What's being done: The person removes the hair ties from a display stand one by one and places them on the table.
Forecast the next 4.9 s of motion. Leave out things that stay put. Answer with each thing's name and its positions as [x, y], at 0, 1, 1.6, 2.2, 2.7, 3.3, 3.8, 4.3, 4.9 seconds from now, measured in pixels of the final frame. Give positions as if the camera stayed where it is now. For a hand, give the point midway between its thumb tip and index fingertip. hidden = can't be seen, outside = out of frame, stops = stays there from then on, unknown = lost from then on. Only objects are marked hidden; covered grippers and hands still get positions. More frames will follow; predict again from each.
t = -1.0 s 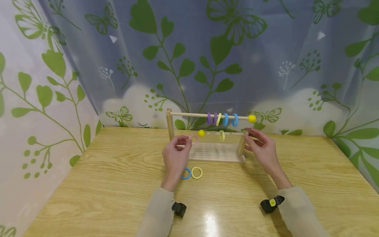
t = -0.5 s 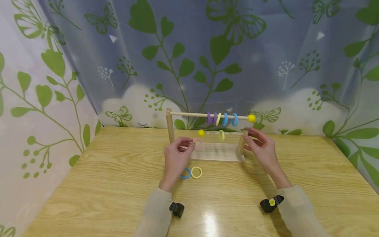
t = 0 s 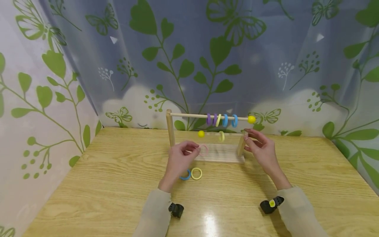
pink hair tie: [203, 151] [209, 163] [209, 170] [209, 172] stops
left hand: [199, 147] [205, 156] [207, 162] [207, 164] [206, 165] [209, 157] [211, 149] [217, 146] [220, 140]

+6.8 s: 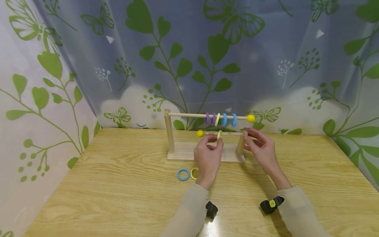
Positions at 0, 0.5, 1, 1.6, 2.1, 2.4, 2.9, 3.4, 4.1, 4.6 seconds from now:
yellow hair tie: [219, 135] [216, 135] [213, 135] [207, 134] [204, 134] [202, 134] [198, 133] [193, 134] [191, 138] [193, 140]
left hand: [218, 137] [216, 137] [212, 136] [207, 136] [204, 136] [203, 136] [199, 136] [193, 136] [189, 137] [190, 139]

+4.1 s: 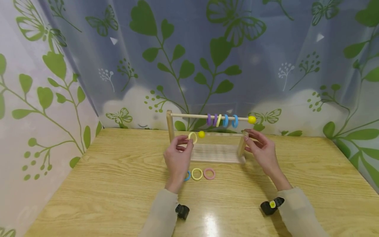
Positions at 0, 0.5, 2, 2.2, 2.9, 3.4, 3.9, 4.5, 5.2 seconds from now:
yellow hair tie: [192, 138] [195, 141] [212, 154] [214, 156] [219, 163] [220, 167] [223, 173] stops
left hand: [191, 138] [192, 139] [208, 149] [210, 152] [215, 157] [217, 160] [219, 166] [218, 167] [211, 156]

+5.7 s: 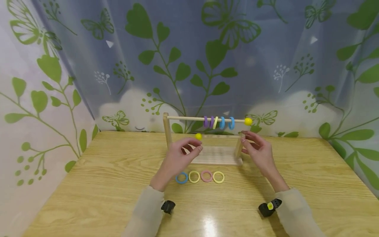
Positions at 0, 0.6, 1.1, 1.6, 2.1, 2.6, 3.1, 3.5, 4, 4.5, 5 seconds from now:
left hand: [201, 145] [188, 132] [179, 125] [170, 116] stops
right hand: [240, 135] [240, 135] [240, 135] [240, 135] [241, 135] [240, 134] [237, 131] [233, 130] [231, 127] stops

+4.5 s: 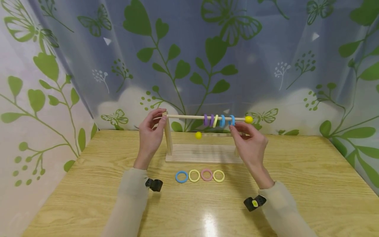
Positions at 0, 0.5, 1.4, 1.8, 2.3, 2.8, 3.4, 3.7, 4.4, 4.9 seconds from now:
blue hair tie: [233, 121] [233, 120] [236, 120] [238, 119] [240, 119] [244, 119] [248, 119] [251, 120] [255, 123] [257, 128]
right hand: [230, 125] [231, 124] [234, 123] [236, 122] [238, 123] [242, 122] [246, 123] [249, 124] [253, 125] [256, 129]

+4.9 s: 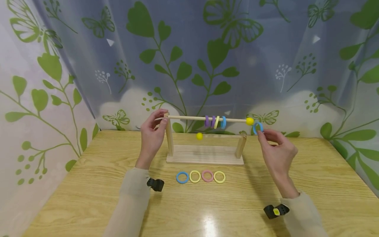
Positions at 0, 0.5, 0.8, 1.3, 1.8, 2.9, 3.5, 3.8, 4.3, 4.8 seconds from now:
blue hair tie: [258, 129] [259, 132] [258, 135] [256, 140] [253, 146] [243, 159] [237, 166] [236, 170] [233, 175] [232, 177]
right hand: [257, 130] [258, 133] [258, 135] [257, 140] [254, 146] [245, 157] [240, 162] [238, 165] [235, 169] [233, 171]

